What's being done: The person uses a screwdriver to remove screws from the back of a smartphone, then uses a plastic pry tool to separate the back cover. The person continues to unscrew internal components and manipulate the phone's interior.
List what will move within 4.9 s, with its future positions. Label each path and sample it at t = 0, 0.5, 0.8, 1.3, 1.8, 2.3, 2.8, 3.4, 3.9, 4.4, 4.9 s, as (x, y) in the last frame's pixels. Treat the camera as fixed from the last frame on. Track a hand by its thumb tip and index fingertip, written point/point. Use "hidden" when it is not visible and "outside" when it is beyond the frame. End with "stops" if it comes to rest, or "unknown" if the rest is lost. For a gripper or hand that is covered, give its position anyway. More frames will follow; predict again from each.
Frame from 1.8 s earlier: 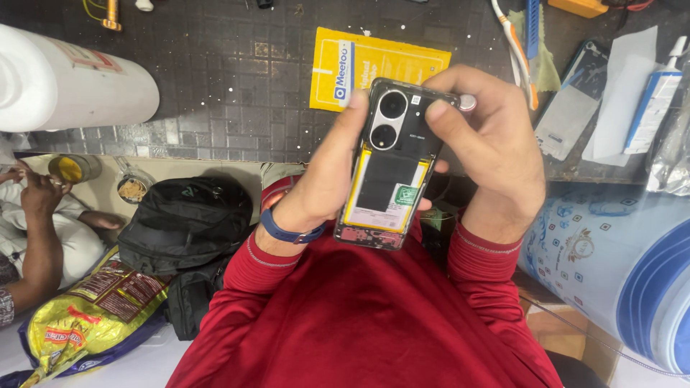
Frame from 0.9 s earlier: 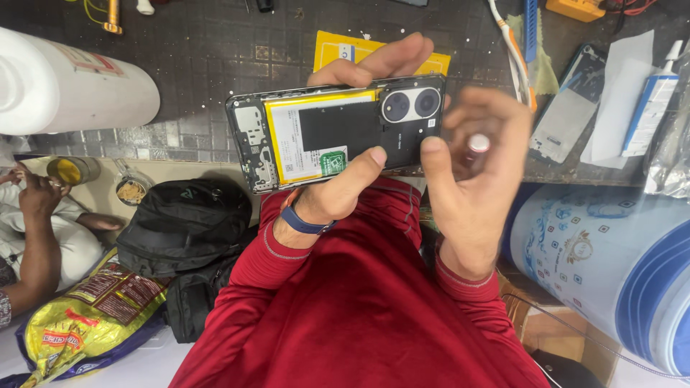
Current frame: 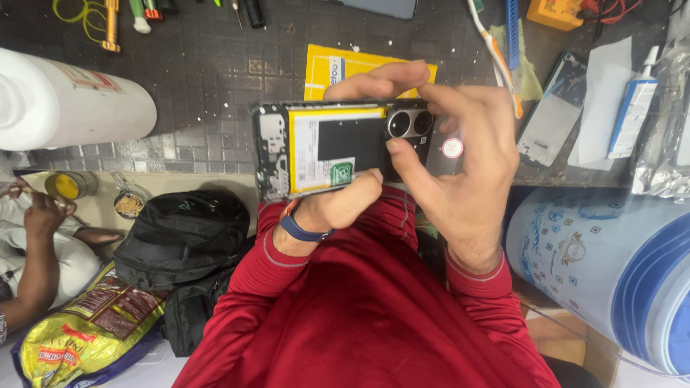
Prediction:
opened smartphone with exposed battery: (345, 149) (352, 156) (364, 171) (377, 169) (382, 186) (337, 146) (326, 145) (321, 134) (326, 135) (325, 137) (302, 113)
pink precision screwdriver: (452, 149) (442, 147) (431, 149) (434, 152) (443, 149) (440, 153) (418, 164) (402, 149) (403, 143) (402, 143) (420, 101)
oval dual-lens camera cover: (411, 123) (404, 120) (404, 121) (400, 125) (397, 128) (393, 132) (380, 147) (373, 151) (375, 155) (375, 161) (363, 135)
left hand: (372, 171)/(380, 103) (385, 163)/(389, 114) (411, 161)/(393, 120) (400, 168)/(402, 120) (409, 182)/(405, 133) (365, 179)/(376, 104) (341, 169)/(369, 96) (338, 159)/(370, 102) (346, 155)/(366, 121) (346, 158)/(366, 123) (304, 130)/(342, 68)
right hand: (390, 138)/(428, 96) (397, 139)/(416, 99) (403, 138)/(409, 100) (406, 138)/(409, 110) (414, 130)/(415, 113) (403, 135)/(405, 120) (393, 146)/(394, 133) (376, 143)/(384, 127) (374, 140)/(385, 128) (375, 141)/(389, 135) (434, 77)/(435, 48)

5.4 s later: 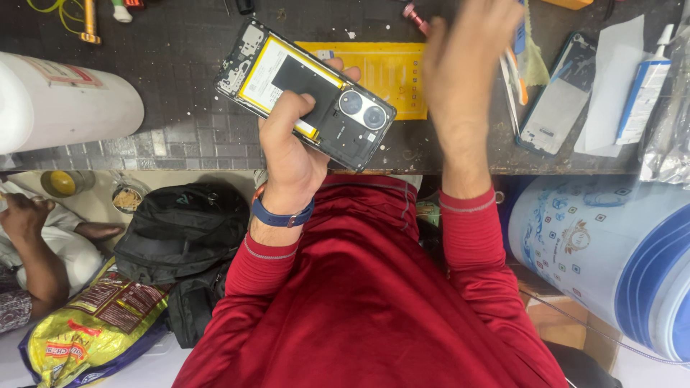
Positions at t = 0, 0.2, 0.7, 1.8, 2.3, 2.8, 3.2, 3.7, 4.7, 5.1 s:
opened smartphone with exposed battery: (305, 95) (304, 69) (299, 83) (304, 97) (307, 101) (306, 105) (298, 106) (299, 108) (310, 113) (312, 109)
blue utility knife: (521, 34) (521, 34) (553, 9) (526, 185) (518, 197) (511, 182) (506, 190) (488, 119) (486, 102) (481, 99)
oval dual-lens camera cover: (362, 110) (355, 109) (368, 133) (386, 148) (393, 147) (393, 145) (383, 146) (381, 157) (383, 167) (380, 168)
left hand: (305, 101)/(321, 56) (310, 72)/(321, 45) (344, 95)/(327, 60) (360, 115)/(338, 82) (368, 115)/(345, 85) (371, 117)/(343, 86) (360, 113)/(339, 89) (361, 119)/(341, 96) (373, 126)/(358, 107) (371, 128)/(355, 103)
right hand: (447, 31)/(467, 2) (519, 43)/(553, 20) (552, 38)/(558, 32) (486, 168)/(508, 147) (443, 159)/(480, 157) (434, 146)/(474, 145) (412, 142)/(434, 134) (421, 134)/(430, 130) (419, 140)/(418, 139) (416, 140)/(414, 139)

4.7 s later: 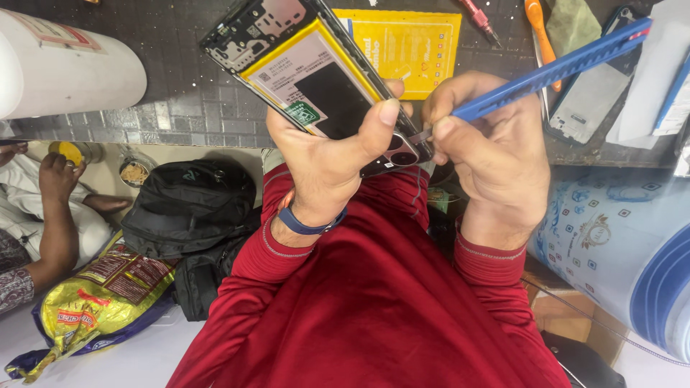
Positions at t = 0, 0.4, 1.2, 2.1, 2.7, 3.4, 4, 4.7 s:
opened smartphone with exposed battery: (323, 88) (325, 84) (328, 79) (322, 77) (315, 77) (316, 67) (306, 64) (333, 55)
blue utility knife: (539, 78) (533, 73) (508, 57) (566, 72) (549, 187) (557, 107) (532, 101) (551, 158)
oval dual-lens camera cover: (399, 151) (396, 152) (394, 148) (400, 138) (397, 128) (392, 128) (388, 123) hidden
left hand: (391, 105)/(375, 84) (389, 107)/(372, 79) (387, 101)/(372, 74) (388, 97)/(365, 64) (384, 88)/(360, 63) (383, 85)/(321, 40) (366, 79)/(259, 35) (395, 118)/(307, 25)
right hand: (440, 123)/(438, 121) (437, 123)/(434, 122) (430, 119)/(424, 108) (451, 108)/(458, 109) (429, 123)/(451, 126) (424, 115)/(433, 111) (418, 110)/(423, 100) (423, 119)/(433, 117)

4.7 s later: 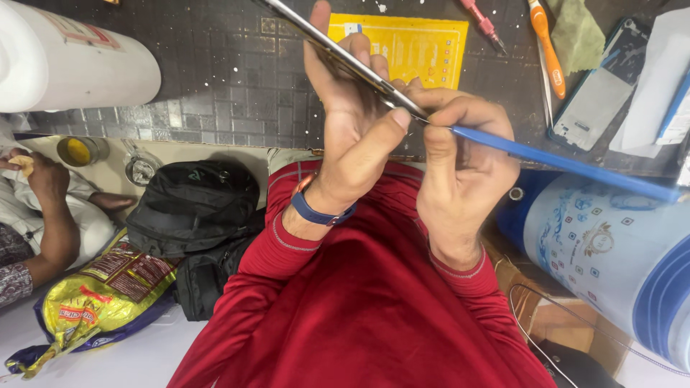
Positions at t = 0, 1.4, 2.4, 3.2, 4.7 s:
opened smartphone with exposed battery: (343, 58) (317, 74) (304, 72) (301, 72) (304, 62)
blue utility knife: (555, 162) (525, 210) (536, 137) (533, 134) (497, 29)
left hand: (401, 121)/(318, 29) (378, 108)/(315, 47) (364, 101)/(302, 41) (363, 101)/(303, 39) (361, 104)/(290, 22)
right hand: (429, 122)/(439, 120) (420, 130)/(436, 131) (410, 121)/(414, 125) (404, 120)/(411, 122) (490, 69)/(500, 67)

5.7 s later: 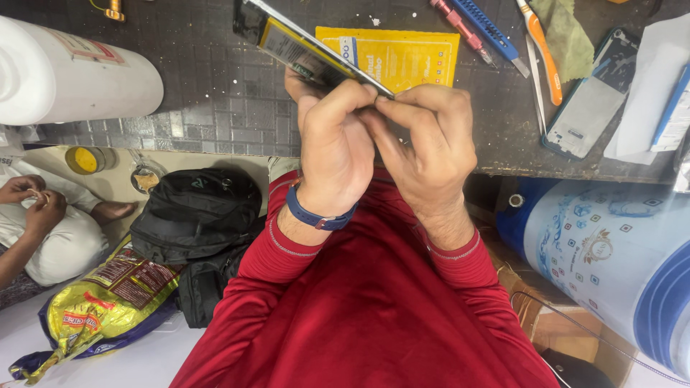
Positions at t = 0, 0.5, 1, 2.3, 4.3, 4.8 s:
opened smartphone with exposed battery: (310, 52) (372, 46) (368, 48) (374, 69) (352, 89) (404, 106)
oval dual-lens camera cover: hidden (405, 96) (406, 116) (431, 137) hidden hidden
left hand: (362, 87)/(345, 61) (325, 62)/(342, 12) (386, 87)/(334, 25) (395, 88)/(411, 43) (358, 103)/(363, 68) (373, 131)/(360, 91)
right hand: (366, 112)/(389, 99) (399, 103)/(420, 95) (380, 127)/(429, 110) (414, 150)/(445, 125) unknown

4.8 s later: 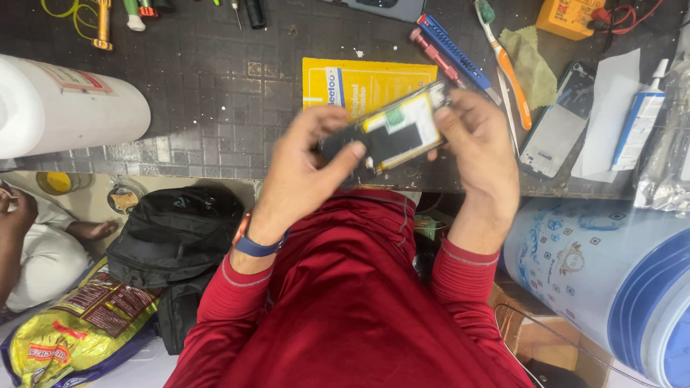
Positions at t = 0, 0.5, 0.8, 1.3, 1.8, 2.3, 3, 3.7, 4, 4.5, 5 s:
opened smartphone with exposed battery: (388, 131) (382, 97) stops
pink precision screwdriver: (436, 56) (436, 56) (428, 37) (513, 48) (403, 103) (392, 83) (366, 100) hidden hidden hidden hidden
left hand: (358, 153)/(345, 115) (347, 139)/(306, 65) (352, 142)/(325, 61) (354, 140)/(328, 61) (353, 138)/(326, 60) (354, 138)/(328, 61) (352, 136)/(327, 61) stops
right hand: (435, 110)/(425, 101) (456, 82)/(464, 73) (440, 53)/(448, 38) (503, 47)/(537, 27) (382, 107)/(450, 60) (368, 91)/(427, 51) (346, 99)/(372, 68) (352, 123)/(335, 93) (339, 103)/(340, 88) (342, 118)/(340, 91) (346, 109)/(339, 90)

